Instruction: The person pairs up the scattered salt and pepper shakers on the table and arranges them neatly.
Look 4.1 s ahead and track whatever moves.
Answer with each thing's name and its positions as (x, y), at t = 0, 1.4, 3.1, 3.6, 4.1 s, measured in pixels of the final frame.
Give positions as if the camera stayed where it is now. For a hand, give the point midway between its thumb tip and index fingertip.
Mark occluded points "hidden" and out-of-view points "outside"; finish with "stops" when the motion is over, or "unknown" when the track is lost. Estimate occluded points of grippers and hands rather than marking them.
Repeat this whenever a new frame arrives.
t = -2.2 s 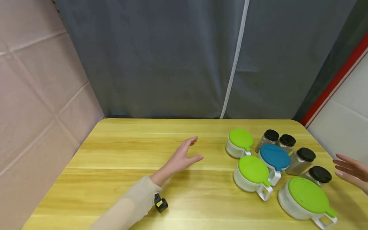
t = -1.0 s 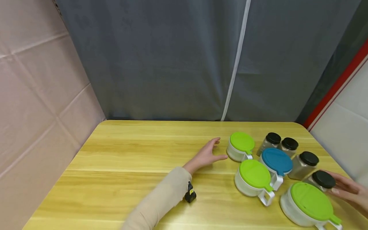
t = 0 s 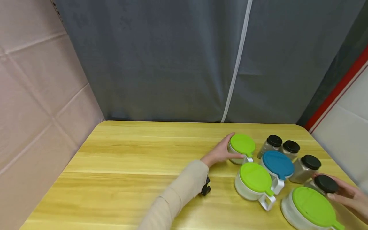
white seasoning pot with green lid: (241, 149) (239, 149) (192, 157) (171, 150) (152, 139)
glass shaker with black cap: (321, 187) (323, 185) hidden hidden (321, 131)
left hand: (240, 144) (240, 146) (191, 152) (169, 145) (149, 134)

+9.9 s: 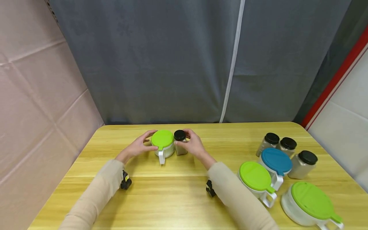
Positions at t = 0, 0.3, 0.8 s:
left hand: (156, 139) (154, 134) (161, 125)
right hand: (178, 137) (181, 136) (191, 129)

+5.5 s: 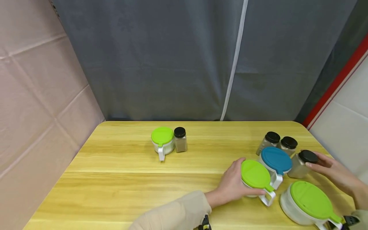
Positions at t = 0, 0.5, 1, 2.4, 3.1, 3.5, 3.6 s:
white seasoning pot with green lid: (254, 178) (255, 179) (253, 179) (223, 183) (207, 172) (201, 166) (200, 164)
glass shaker with black cap: (302, 164) (303, 164) (303, 165) (324, 165) (325, 154) (306, 149) (299, 147)
left hand: (256, 175) (258, 175) (257, 176) (226, 180) (209, 168) (203, 162) (202, 161)
right hand: (311, 158) (310, 159) (310, 159) (329, 155) (336, 144) (316, 138) (309, 139)

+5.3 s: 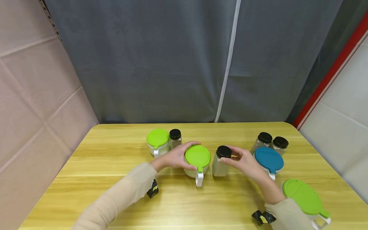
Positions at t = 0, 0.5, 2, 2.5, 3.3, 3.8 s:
white seasoning pot with green lid: (197, 161) (199, 158) (203, 150) stops
glass shaker with black cap: (221, 161) (220, 157) (220, 147) stops
left hand: (199, 157) (200, 154) (204, 145) (204, 143) (203, 142) (205, 137)
right hand: (223, 154) (221, 150) (221, 140) (222, 138) (222, 138) (223, 131)

